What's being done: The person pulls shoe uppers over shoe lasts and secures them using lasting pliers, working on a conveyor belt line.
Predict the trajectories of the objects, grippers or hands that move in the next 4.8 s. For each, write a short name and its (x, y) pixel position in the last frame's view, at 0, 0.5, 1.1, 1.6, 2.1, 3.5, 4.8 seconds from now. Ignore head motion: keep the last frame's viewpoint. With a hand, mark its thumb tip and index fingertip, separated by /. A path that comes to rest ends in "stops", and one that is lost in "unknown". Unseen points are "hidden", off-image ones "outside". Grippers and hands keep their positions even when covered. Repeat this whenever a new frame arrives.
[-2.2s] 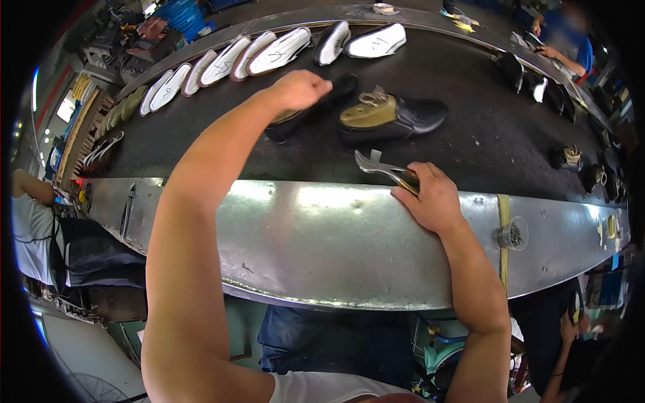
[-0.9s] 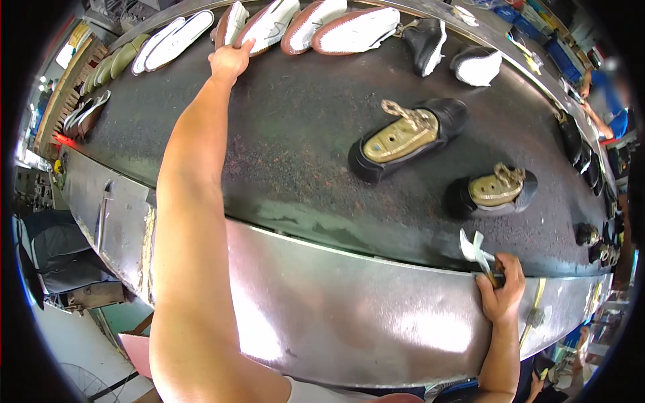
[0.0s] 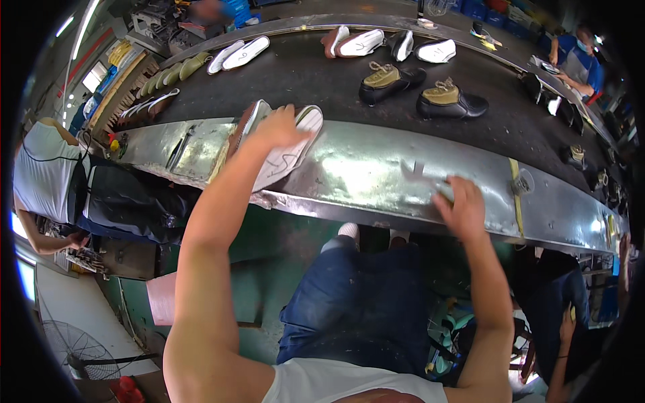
metal lasting pliers: (427, 181) (419, 305) (393, 318) (381, 294) (379, 276) (390, 324) (411, 293)
brown shoe on last with white underside: (288, 151) (341, 282) (360, 324) (356, 314) (358, 308) (388, 307) (392, 303)
left hand: (308, 136)/(287, 110) (350, 238)/(349, 200) (365, 291)/(367, 262) (357, 275)/(360, 257) (360, 272)/(363, 251) (371, 300)/(376, 291) (382, 326)/(392, 293)
right hand: (437, 198)/(450, 180) (407, 330)/(408, 320) (393, 336)/(382, 333) (383, 311)/(387, 300) (384, 301)/(389, 295) (406, 341)/(408, 330) (412, 307)/(418, 302)

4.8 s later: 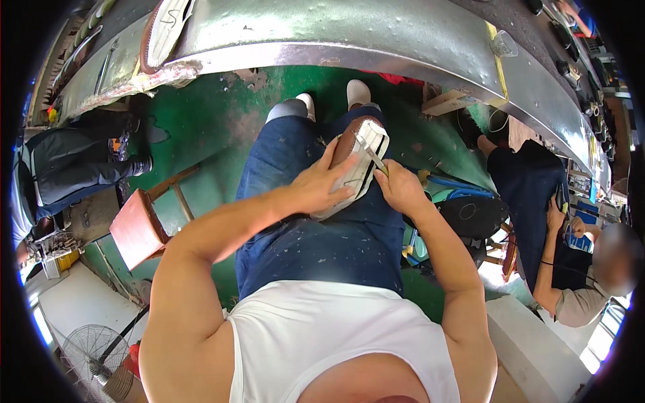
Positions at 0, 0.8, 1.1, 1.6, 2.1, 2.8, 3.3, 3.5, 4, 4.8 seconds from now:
metal lasting pliers: (374, 157) (400, 184) (379, 184) (357, 178) (370, 174) (378, 157) (373, 200) (354, 199) (367, 213) (383, 197)
brown shoe on last with white underside: (352, 167) (352, 173) (348, 171) (339, 177) (345, 173) (351, 174) (347, 175) (348, 179) (356, 180) (351, 181)
left hand: (344, 199)/(351, 156) (379, 150)/(381, 123) (340, 130)/(356, 148) (329, 149)/(346, 147) (349, 157)/(344, 133) (353, 160)/(341, 130) (358, 165)/(355, 147) (359, 167)/(356, 149) (354, 184)/(350, 149) (346, 205)/(335, 162)
right hand: (377, 174)/(384, 169) (388, 204)/(388, 197) (385, 213)/(387, 197) (364, 199)/(373, 198) (366, 194)/(369, 199) (378, 168)/(377, 177) (383, 218)/(387, 213) (370, 218)/(377, 198) (375, 227)/(380, 220) (391, 221)/(393, 225)

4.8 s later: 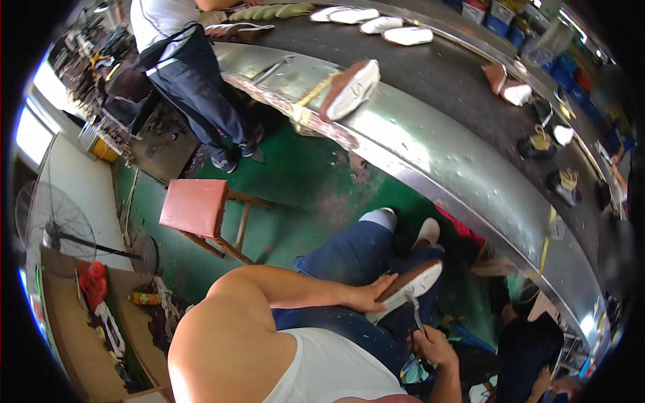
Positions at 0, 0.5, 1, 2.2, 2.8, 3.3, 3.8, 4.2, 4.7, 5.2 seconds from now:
metal lasting pliers: (416, 314) (494, 254) (512, 211) (463, 259) (415, 283) (418, 277) (413, 277) (432, 260) (431, 278) (412, 299)
brown shoe on last with white underside: (405, 289) (400, 259) (480, 99) (485, 137) (485, 137) (485, 137) (485, 137) (485, 137) (485, 137) hidden
brown shoe on last with white underside: (350, 91) (350, 91) (350, 91) (386, 265) (392, 276) (390, 276) (390, 275) (393, 274) (398, 280) (404, 282)
left hand: (384, 307)/(394, 273) (374, 265)/(392, 244) (473, 100)/(477, 87) (400, 248)/(407, 219) (405, 250)/(416, 228) (412, 250)/(420, 233) (408, 250)/(418, 235) (415, 247)/(424, 232) (393, 277)/(416, 256) (382, 296)/(397, 265)
right hand: (413, 334)/(411, 339) (487, 271)/(497, 263) (509, 226)/(523, 220) (451, 282)/(453, 276) (411, 297)/(399, 296) (411, 293)/(403, 291) (410, 296)/(416, 294) (425, 282)/(426, 288) (409, 295)/(419, 292) (417, 317)/(425, 300)

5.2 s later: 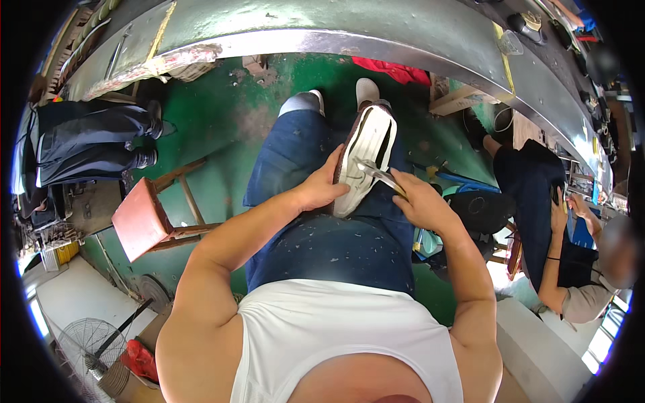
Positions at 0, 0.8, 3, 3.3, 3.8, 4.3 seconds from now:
metal lasting pliers: (381, 175) (376, 147) (369, 169) (382, 171) (392, 140) (370, 185)
brown shoe on last with white underside: (363, 160) (361, 152) (349, 164) (351, 167) stops
left hand: (347, 188)/(344, 146) (346, 149)/(347, 128) (355, 138)/(356, 134) (367, 144)/(361, 136) (370, 154)/(362, 144) (374, 150)/(368, 144)
right hand: (397, 193)/(396, 170) (387, 170)/(393, 152) (369, 187)/(370, 193) (386, 189)/(374, 193) (395, 164)/(399, 176) (386, 204)/(391, 188)

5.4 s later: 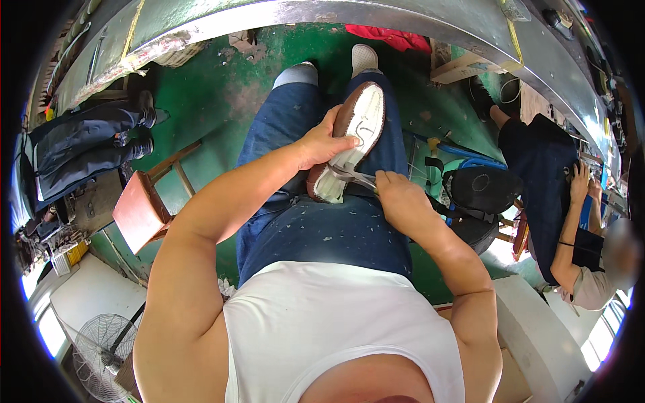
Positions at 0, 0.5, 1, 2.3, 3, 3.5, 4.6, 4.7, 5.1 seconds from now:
metal lasting pliers: (355, 177) (358, 192) (385, 183) outside outside outside outside outside (397, 114)
brown shoe on last with white underside: (349, 142) (351, 144) (358, 141) outside outside stops
brown shoe on last with white underside: hidden hidden hidden hidden hidden hidden (137, 19) (172, 39) (329, 153)
left hand: (359, 142)/(348, 108) (350, 157)/(338, 117) (345, 178)/(330, 130) outside unknown
right hand: (378, 194)/(381, 184) (381, 205)/(384, 200) (393, 203)/(398, 202) outside outside outside outside outside (360, 137)/(382, 124)

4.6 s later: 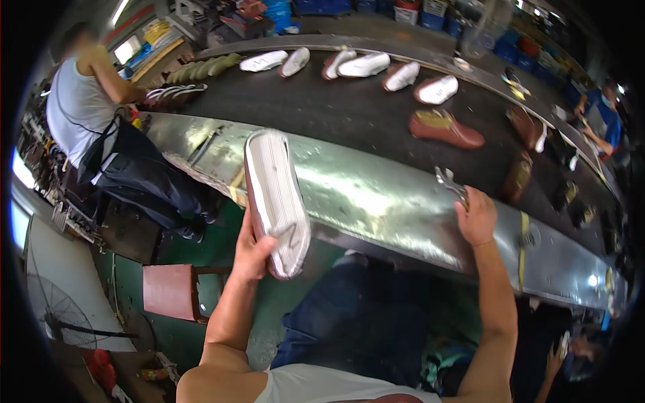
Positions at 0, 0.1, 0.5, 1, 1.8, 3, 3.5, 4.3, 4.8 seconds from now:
metal lasting pliers: (453, 185) (441, 223) (422, 326) (430, 309) (374, 339) (376, 319) (408, 339) (391, 349) (411, 342)
brown shoe on last with white underside: (277, 204) (299, 245) (367, 349) (381, 353) (348, 351) (343, 336) (366, 346) (378, 342) (382, 341)
left hand: (264, 238)/(267, 202) (295, 282)/(287, 234) (368, 353)/(373, 321) (412, 326)/(411, 315) (355, 317)/(363, 296) (334, 324)/(340, 302) (352, 348)/(375, 323) (366, 327)/(367, 319) (376, 343)/(392, 326)
right hand: (455, 206)/(464, 192) (443, 244)/(449, 231) (390, 340)/(409, 331) (423, 329)/(434, 317) (365, 358)/(362, 352) (355, 340)/(374, 330) (396, 361)/(402, 353) (395, 365)/(402, 358) (410, 357)/(415, 355)

